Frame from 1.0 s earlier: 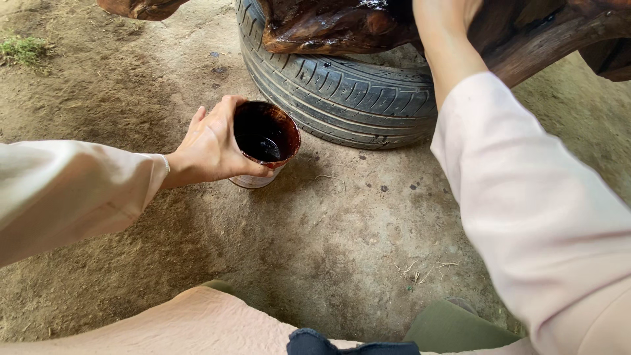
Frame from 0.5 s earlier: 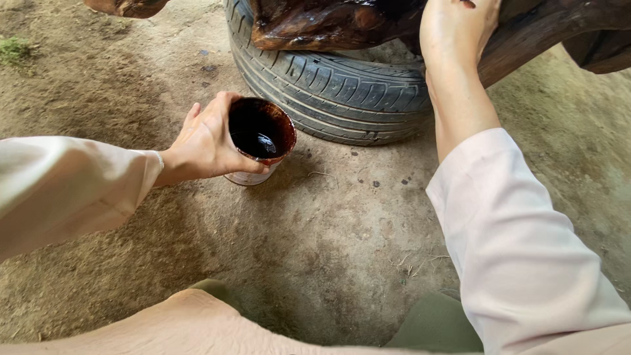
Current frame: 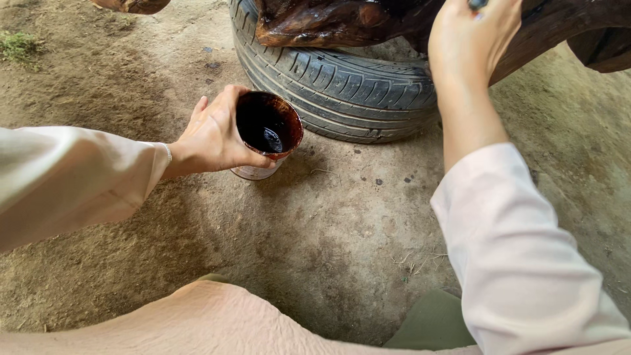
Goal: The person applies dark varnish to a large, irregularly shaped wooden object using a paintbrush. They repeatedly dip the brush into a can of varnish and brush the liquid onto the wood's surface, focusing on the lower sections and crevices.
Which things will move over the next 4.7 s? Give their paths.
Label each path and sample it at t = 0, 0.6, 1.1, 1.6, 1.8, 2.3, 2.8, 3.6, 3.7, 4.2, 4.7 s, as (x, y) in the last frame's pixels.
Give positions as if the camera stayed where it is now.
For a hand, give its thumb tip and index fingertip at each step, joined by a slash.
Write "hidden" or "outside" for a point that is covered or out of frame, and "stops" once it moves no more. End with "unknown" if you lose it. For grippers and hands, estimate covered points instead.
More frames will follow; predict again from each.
open can of dark varnish: (265, 133) (267, 134) (268, 135) (267, 138) (265, 140) (264, 139) (265, 138) (263, 145) (264, 147) (266, 149) (275, 142)
paintbrush: hidden (524, 7) (480, 19) (449, 64) (367, 66) (403, 49) (385, 73) (392, 50) (365, 54) (414, 60) (446, 22)
left hand: (270, 168)/(244, 92) (271, 168)/(246, 90) (272, 169)/(250, 94) (271, 172)/(249, 97) (268, 173)/(248, 98) (268, 173)/(246, 99) (270, 171)/(249, 96) (267, 177)/(248, 105) (266, 177)/(248, 105) (267, 183)/(251, 106) (275, 178)/(261, 101)

